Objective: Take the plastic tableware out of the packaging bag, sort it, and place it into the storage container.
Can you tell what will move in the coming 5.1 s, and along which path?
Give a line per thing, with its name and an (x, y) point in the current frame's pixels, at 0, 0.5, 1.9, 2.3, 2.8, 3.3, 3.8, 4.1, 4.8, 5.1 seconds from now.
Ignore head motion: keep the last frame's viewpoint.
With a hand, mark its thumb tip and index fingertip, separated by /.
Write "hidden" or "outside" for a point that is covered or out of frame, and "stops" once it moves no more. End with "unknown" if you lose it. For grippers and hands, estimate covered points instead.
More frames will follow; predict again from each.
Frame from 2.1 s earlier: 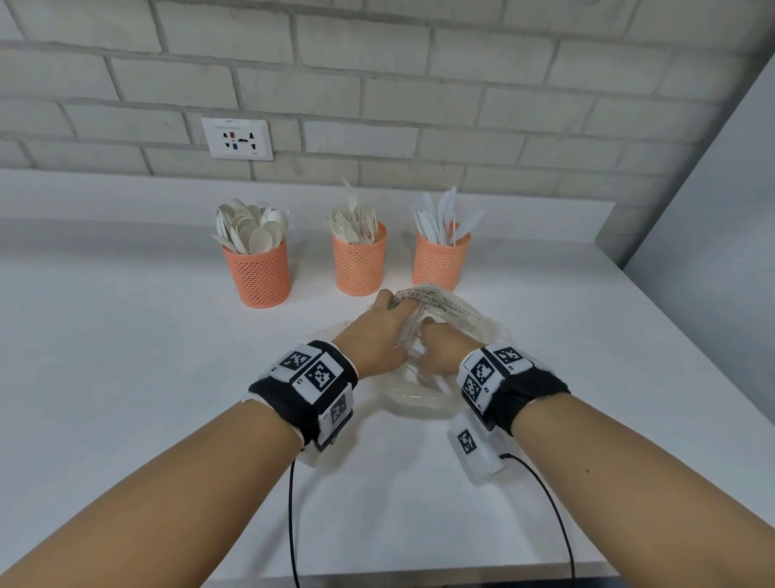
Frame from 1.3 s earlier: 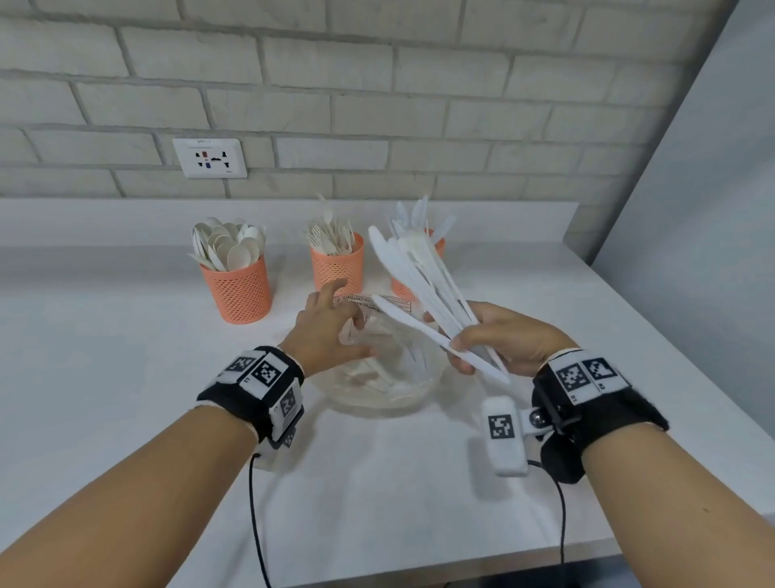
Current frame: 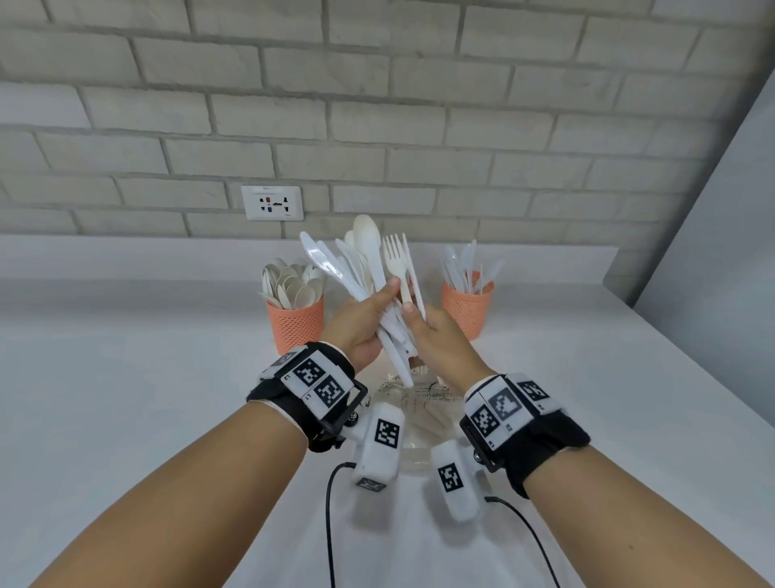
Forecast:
bunch of mixed white plastic cutlery: (378, 289) (361, 282) (411, 269) (414, 273) (413, 271) (410, 276) (407, 273) (401, 275) (406, 270) (408, 268)
white plastic knife: hidden (383, 255) (519, 175) (476, 258) hidden hidden hidden hidden hidden hidden
pair of white plastic knives: hidden hidden hidden hidden hidden hidden (423, 247) (425, 284) (434, 263) (435, 262)
left hand: (400, 282)/(413, 286) (394, 293)/(399, 291) (426, 249)/(430, 267) (430, 259)/(433, 271) (426, 260)/(434, 274) (421, 267)/(427, 267) (425, 295)/(423, 274) (421, 282)/(428, 287) (428, 291)/(423, 271) (431, 291)/(423, 259)
right hand: (402, 298)/(387, 311) (375, 293)/(368, 288) (505, 207)/(502, 209) (467, 261)/(460, 270) (461, 227)/(458, 226) (430, 269)/(436, 272) (418, 268)/(421, 276) (427, 265)/(421, 268) (411, 262)/(411, 253) (412, 261)/(410, 264)

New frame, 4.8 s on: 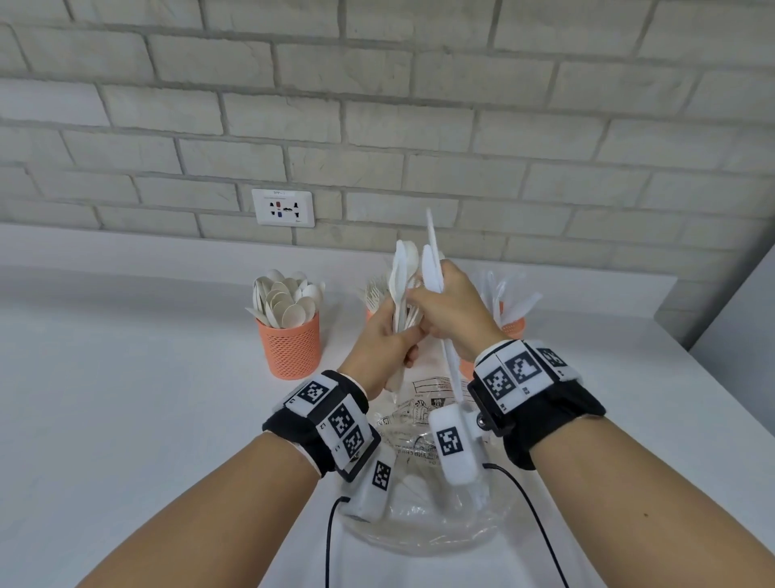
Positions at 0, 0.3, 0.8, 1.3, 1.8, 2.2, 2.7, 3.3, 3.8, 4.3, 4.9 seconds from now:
bunch of mixed white plastic cutlery: (403, 297) (405, 296) (413, 296) (418, 300) (429, 293) (424, 296) (412, 306) (417, 300) (405, 303) (369, 288) (339, 295)
pair of white plastic knives: (437, 291) (438, 290) (470, 263) (547, 245) (504, 299) hidden hidden hidden hidden hidden hidden
white plastic knife: hidden hidden (407, 294) (410, 285) (416, 279) (419, 281) (499, 224) hidden hidden hidden hidden
bunch of white plastic forks: hidden hidden hidden hidden hidden hidden hidden (432, 290) (413, 303) (407, 343) (425, 317)
left hand: (427, 324)/(423, 300) (429, 325)/(424, 286) (426, 338)/(425, 312) (428, 329)/(426, 311) (443, 322)/(436, 308) (440, 326)/(430, 311) (426, 333)/(418, 318) (429, 322)/(424, 309) (402, 299)/(420, 318) (376, 276)/(397, 295) (342, 274)/(347, 279)
right hand: (409, 289)/(411, 278) (411, 288)/(409, 290) (474, 254)/(463, 249) (539, 232)/(530, 230) (504, 278)/(494, 286) (442, 243)/(444, 251) (514, 182)/(508, 187) (509, 303)/(506, 299) (409, 296)/(401, 312) (368, 326)/(376, 323) (405, 321)/(397, 322)

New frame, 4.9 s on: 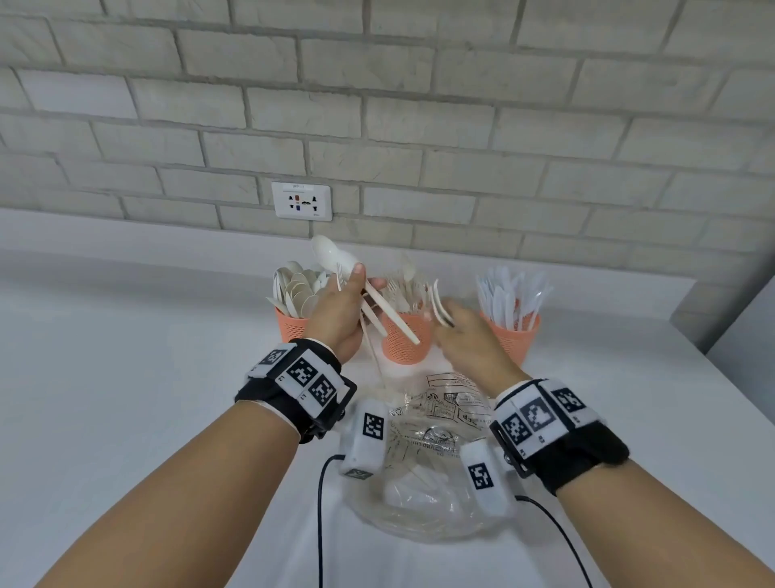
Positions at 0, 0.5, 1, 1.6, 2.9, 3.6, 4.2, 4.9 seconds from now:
bunch of mixed white plastic cutlery: (358, 286) (351, 269) (333, 278) (327, 278) (351, 278) (327, 229) hidden hidden
bunch of white plastic forks: (443, 310) (391, 326) (476, 243) (436, 261) hidden hidden hidden hidden
left hand: (362, 266)/(366, 271) (377, 250)/(384, 268) (349, 265)/(342, 268) (344, 269)/(337, 274) (364, 293)/(365, 291) (311, 290)/(266, 246) (324, 309)/(288, 262) (415, 471)/(425, 461)
right hand: (423, 314)/(415, 314) (380, 321)/(383, 326) (467, 248)/(463, 223) (417, 247)/(438, 228) (350, 250)/(362, 258) (321, 200)/(331, 196) (307, 267)/(314, 252) (446, 448)/(441, 461)

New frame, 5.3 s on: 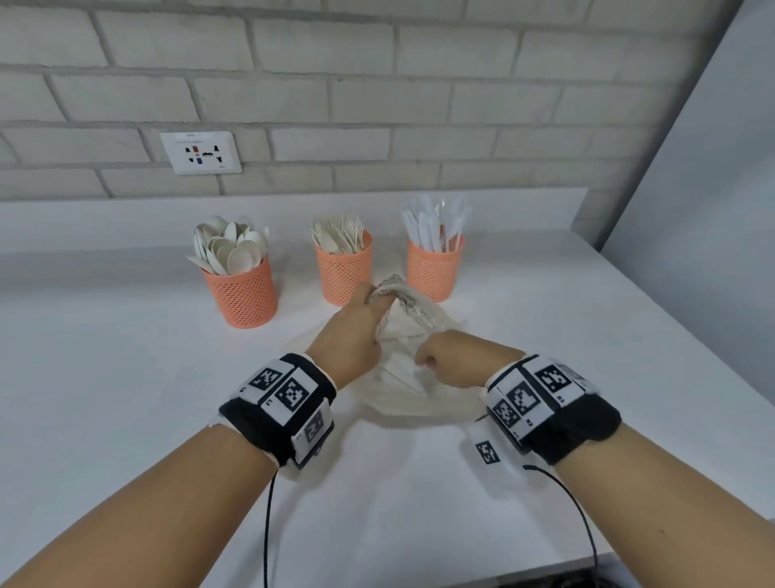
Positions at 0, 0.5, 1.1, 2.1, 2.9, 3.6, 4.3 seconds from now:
clear plastic packaging bag: (406, 358) (407, 353) (408, 353) (401, 364) (406, 364) (411, 337) (382, 336)
small bunch of plastic forks and knives: hidden hidden hidden hidden (382, 347) (413, 340) (418, 372)
left hand: (365, 336)/(396, 296) (369, 345)/(397, 296) (355, 351)/(389, 303) (346, 363)/(381, 312) (331, 360)/(366, 304) (378, 399)/(385, 299) (341, 354)/(322, 337)
right hand: (429, 367)/(420, 367) (412, 354)/(416, 341) (394, 371)/(386, 338) (368, 410)/(383, 371) (415, 350)/(407, 350) (388, 329)/(385, 330) (434, 404)/(423, 402)

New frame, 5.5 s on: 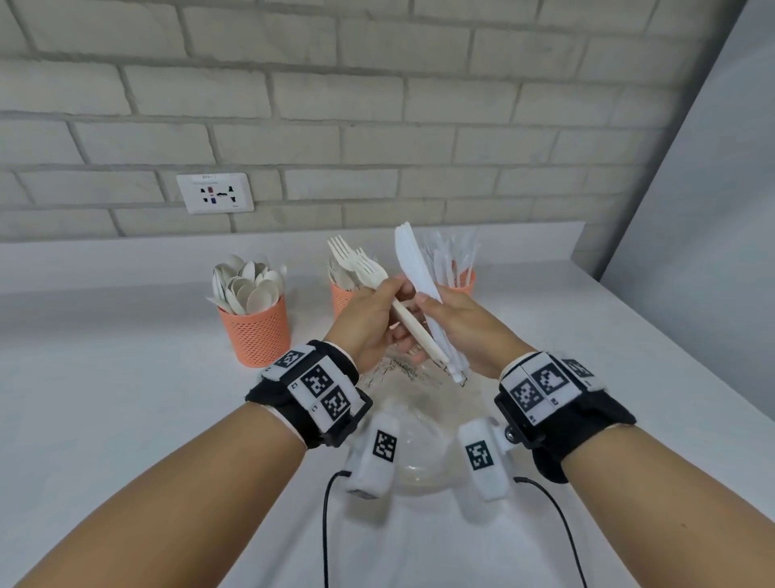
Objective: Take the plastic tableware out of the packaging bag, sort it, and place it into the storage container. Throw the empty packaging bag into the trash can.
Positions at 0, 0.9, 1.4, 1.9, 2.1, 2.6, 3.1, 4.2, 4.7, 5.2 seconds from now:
clear plastic packaging bag: (418, 424) (418, 424) (418, 424) (418, 424) (418, 424) (418, 424) (418, 424) (418, 424) (458, 478) (528, 448)
small bunch of plastic forks and knives: (387, 297) (399, 269) (392, 266) (384, 271) (389, 258) (394, 248) (384, 235) hidden hidden hidden
few white plastic knives: (426, 291) (459, 243) hidden hidden hidden hidden hidden hidden hidden hidden
left hand: (404, 274)/(413, 299) (407, 271)/(418, 265) (402, 263)/(413, 262) (392, 272)/(406, 277) (388, 285)/(400, 275) (404, 300)/(400, 269) (382, 296)/(313, 250) (401, 344)/(385, 297) (401, 477)/(442, 368) (497, 431)/(485, 412)
right hand: (413, 293)/(392, 298) (456, 244)/(447, 243) (399, 247)/(401, 251) (378, 245)/(385, 266) (392, 218)/(386, 243) (378, 243)/(384, 228) (372, 236)/(374, 232) (411, 308)/(415, 305) (424, 448)/(429, 417) (578, 453)/(555, 439)

